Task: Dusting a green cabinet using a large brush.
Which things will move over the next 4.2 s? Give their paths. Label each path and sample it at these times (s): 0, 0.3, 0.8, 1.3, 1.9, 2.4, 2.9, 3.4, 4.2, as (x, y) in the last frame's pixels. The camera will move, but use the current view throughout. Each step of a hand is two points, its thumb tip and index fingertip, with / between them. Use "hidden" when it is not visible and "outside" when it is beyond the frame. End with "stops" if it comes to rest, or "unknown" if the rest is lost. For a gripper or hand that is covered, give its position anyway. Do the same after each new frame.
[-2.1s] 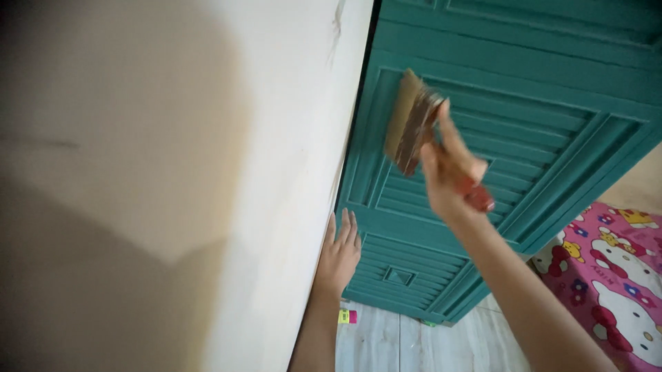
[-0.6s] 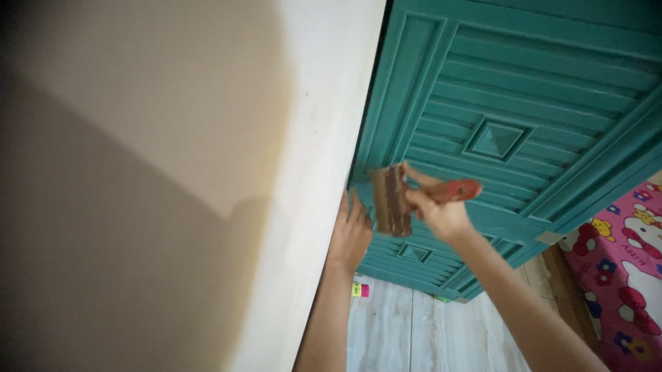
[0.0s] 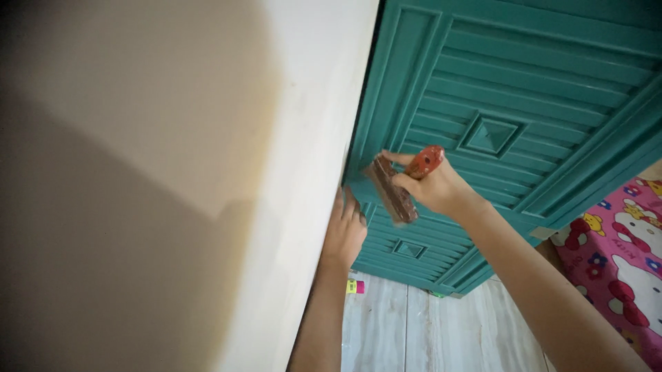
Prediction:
wide paintbrush with orange-red handle: (401, 183) (409, 186) (402, 189) (444, 110) (429, 198) outside outside (638, 190) (567, 248)
left hand: (355, 221)/(350, 207) (355, 220)/(349, 205) (353, 218)/(350, 199) (352, 226)/(351, 211) (357, 223)/(352, 207) (436, 212)/(471, 187) (502, 179)/(570, 149) (500, 183)/(562, 149) (500, 196)/(574, 139)
right hand: (393, 180)/(382, 154) (400, 186)/(393, 156) (399, 190)/(398, 154) (437, 100)/(440, 84) (429, 205)/(420, 201) outside outside (621, 217)/(635, 166) (557, 262)/(587, 240)

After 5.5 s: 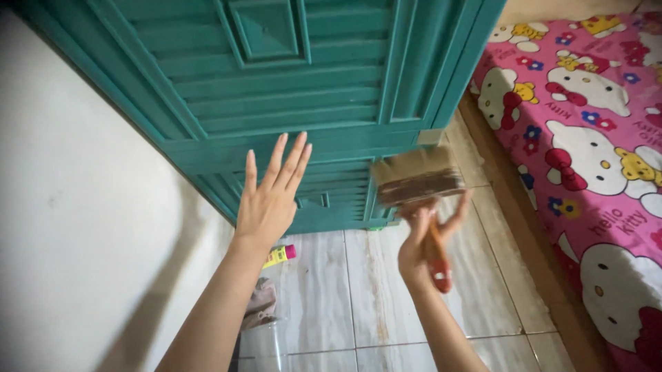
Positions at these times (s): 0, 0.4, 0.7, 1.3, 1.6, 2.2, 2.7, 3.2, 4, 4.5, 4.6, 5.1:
wide paintbrush with orange-red handle: (422, 198) (426, 198) (399, 199) (392, 204) (382, 219) (387, 241) (399, 221) (367, 242) (373, 225) (388, 204) (407, 184) (243, 172)
left hand: (281, 192)/(307, 144) (296, 196)/(310, 140) (292, 194)/(313, 142) (292, 196)/(307, 142) (295, 201)/(299, 138) (291, 203)/(298, 139) (287, 203)/(296, 139) (286, 204)/(292, 139) (276, 217)/(292, 167) (250, 240)/(255, 192) (241, 238)/(251, 196) (274, 282)/(262, 242)
right hand: (424, 208)/(472, 194) (432, 207)/(469, 200) (400, 210)/(449, 192) (390, 225)/(379, 216) (384, 242)/(382, 240) (391, 262)/(386, 256) (395, 242)/(391, 233) (363, 258)/(361, 255) (374, 246)/(371, 239) (389, 222)/(383, 218) (397, 202)/(390, 198) (246, 189)/(235, 186)

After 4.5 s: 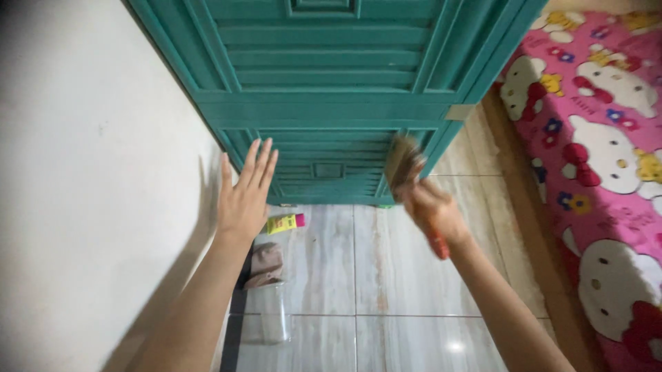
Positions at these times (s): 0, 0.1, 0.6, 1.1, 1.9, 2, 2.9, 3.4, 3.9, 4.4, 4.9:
wide paintbrush with orange-red handle: (411, 181) (438, 162) (273, 123) (253, 156) (249, 153) (281, 154) (249, 162) (256, 195) (258, 157) (257, 176) (267, 192)
left hand: (261, 198)/(273, 149) (253, 195)/(269, 153) (280, 244)/(272, 203) (265, 237)/(262, 215) (268, 244)/(269, 237) (266, 242)/(266, 234) (261, 246)/(260, 246) (258, 247)/(257, 245) (259, 244)/(258, 246) (255, 247)/(256, 247) (257, 249)/(257, 248)
right hand: (408, 200)/(403, 194) (424, 179)/(418, 174) (273, 141)/(263, 135) (256, 182)/(249, 174) (231, 164)/(233, 160) (264, 160)/(266, 159) (249, 183)/(237, 176) (258, 218)/(253, 208) (258, 179)/(254, 176) (256, 198)/(252, 194) (267, 212)/(266, 207)

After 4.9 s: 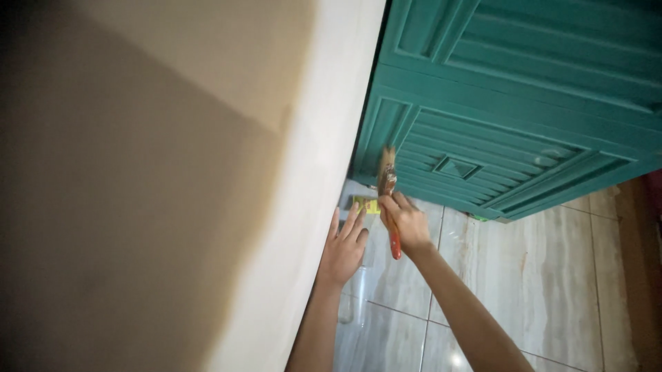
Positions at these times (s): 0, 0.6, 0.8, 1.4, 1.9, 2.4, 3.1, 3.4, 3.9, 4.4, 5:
wide paintbrush with orange-red handle: (388, 188) (367, 201) (378, 198) (435, 155) (426, 188) (543, 204) (539, 209) (431, 160) (592, 227) (433, 180) (476, 182)
left hand: (361, 239)/(360, 238) (362, 238)/(360, 233) (359, 238)/(360, 235) (362, 237)/(360, 231) (365, 239)/(369, 224) (388, 221)/(397, 176) (373, 165)/(402, 129) (379, 168)/(396, 130) (369, 167)/(394, 125) stops
right hand: (381, 207)/(382, 202) (362, 218)/(363, 207) (375, 213)/(374, 202) (428, 176)/(426, 173) (414, 205)/(421, 198) (526, 212)/(531, 208) (520, 208)/(528, 204) (412, 162)/(416, 159) (579, 226)/(579, 225) (414, 185)/(416, 184) (454, 197)/(457, 183)

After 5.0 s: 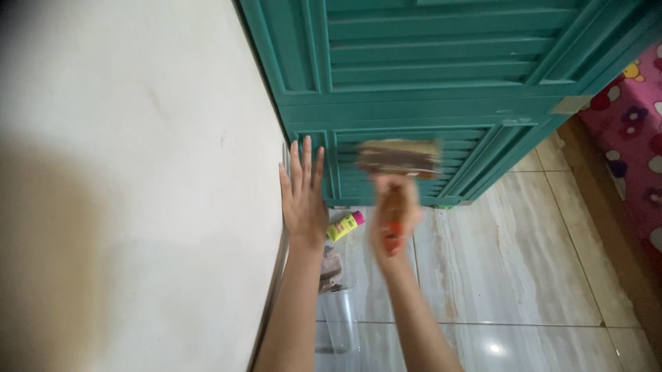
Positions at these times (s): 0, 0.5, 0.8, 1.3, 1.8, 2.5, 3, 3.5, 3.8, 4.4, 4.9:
wide paintbrush with orange-red handle: (397, 176) (346, 178) (436, 178) (371, 183) (523, 198) (421, 188) (364, 190) (385, 192) (497, 203) (474, 202) (408, 199)
left hand: (310, 194)/(319, 146) (314, 187)/(318, 147) (309, 193)/(321, 144) (305, 194)/(320, 146) (326, 199)/(327, 145) (304, 191)/(320, 145) (308, 189)/(316, 150) (308, 191)/(313, 151) (319, 204)/(314, 151) stops
right hand: (382, 196)/(384, 181) (337, 185)/(340, 185) (426, 191)/(425, 189) (364, 198)/(362, 197) (505, 198)/(505, 200) (412, 202)/(416, 197) (348, 200)/(352, 201) (373, 204)/(376, 202) (490, 199)/(488, 203) (466, 207)/(465, 210) (406, 212)/(406, 210)

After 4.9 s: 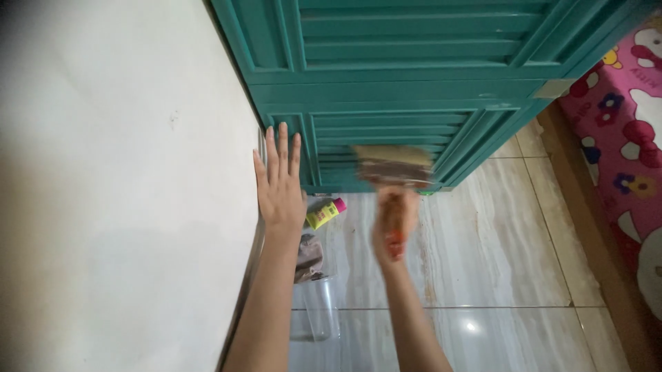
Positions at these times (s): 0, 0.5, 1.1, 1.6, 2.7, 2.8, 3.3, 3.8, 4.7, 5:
wide paintbrush with orange-red handle: (394, 183) (340, 185) (348, 184) (449, 194) (382, 188) (414, 188) (417, 197) (422, 198) (373, 194) (346, 194)
left hand: (297, 187)/(295, 132) (282, 177)/(292, 134) (280, 180)/(292, 133) (282, 177)/(296, 135) (280, 181)/(292, 135) (280, 183)/(293, 137) (283, 180)/(292, 139) (283, 177)/(291, 138) (282, 173)/(287, 134) (268, 179)/(285, 133)
right hand: (391, 196)/(392, 194) (321, 196)/(325, 197) (335, 191)/(338, 195) (433, 197)/(436, 195) (384, 201)/(378, 201) (399, 196)/(400, 198) (402, 202)/(406, 203) (408, 204)/(411, 207) (364, 200)/(361, 202) (338, 210)/(335, 206)

